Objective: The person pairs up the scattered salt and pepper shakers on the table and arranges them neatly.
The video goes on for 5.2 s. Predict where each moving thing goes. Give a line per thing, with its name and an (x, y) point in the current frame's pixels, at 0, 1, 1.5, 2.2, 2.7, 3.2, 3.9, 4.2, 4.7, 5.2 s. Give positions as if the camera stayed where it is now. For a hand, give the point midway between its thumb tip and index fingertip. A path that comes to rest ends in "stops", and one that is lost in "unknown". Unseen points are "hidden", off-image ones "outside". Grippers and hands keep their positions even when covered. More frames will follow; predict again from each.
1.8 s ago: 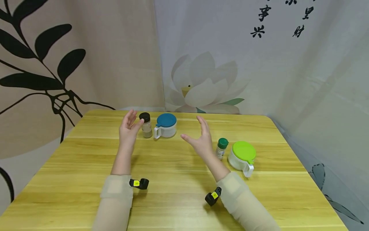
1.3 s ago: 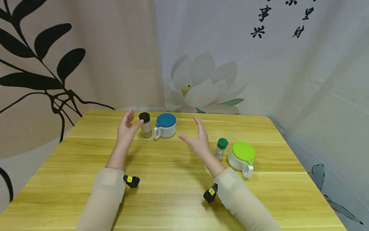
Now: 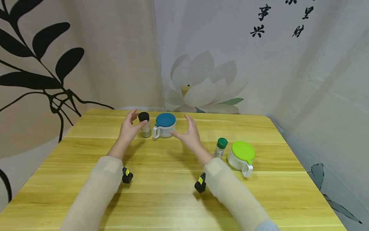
right hand: (175, 122) (171, 120) (168, 119) (167, 118) (165, 119) (165, 119) (165, 120) stops

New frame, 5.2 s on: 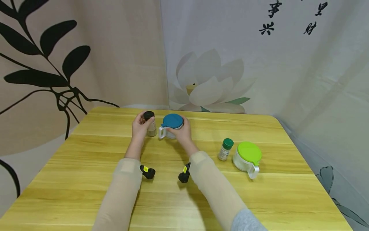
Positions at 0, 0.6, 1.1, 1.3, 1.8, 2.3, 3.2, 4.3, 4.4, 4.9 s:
glass shaker with black cap: (150, 124) (151, 125) (151, 125) (151, 126) (152, 127) (153, 127) (154, 129) (157, 132) stops
white seasoning jar with blue lid: (172, 126) (173, 127) (174, 128) (174, 129) (175, 129) (176, 131) (178, 134) (180, 139) (181, 140) (182, 142)
left hand: (147, 114) (148, 115) (148, 115) (148, 116) (149, 116) (150, 117) (150, 119) (153, 121) stops
right hand: (170, 122) (171, 123) (172, 124) (172, 124) (173, 124) (175, 126) (176, 130) (179, 135) (180, 135) (181, 138)

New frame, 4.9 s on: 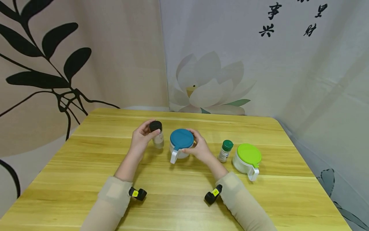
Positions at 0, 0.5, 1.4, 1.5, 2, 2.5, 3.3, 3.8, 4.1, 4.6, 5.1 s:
glass shaker with black cap: (157, 135) (157, 136) (159, 139) (159, 139) (159, 140) (160, 141) stops
white seasoning jar with blue lid: (182, 144) (182, 145) (182, 150) (182, 150) (182, 151) stops
left hand: (154, 125) (153, 127) (156, 129) (156, 129) (156, 130) (157, 132) stops
right hand: (180, 139) (181, 141) (180, 144) (180, 145) (181, 146) stops

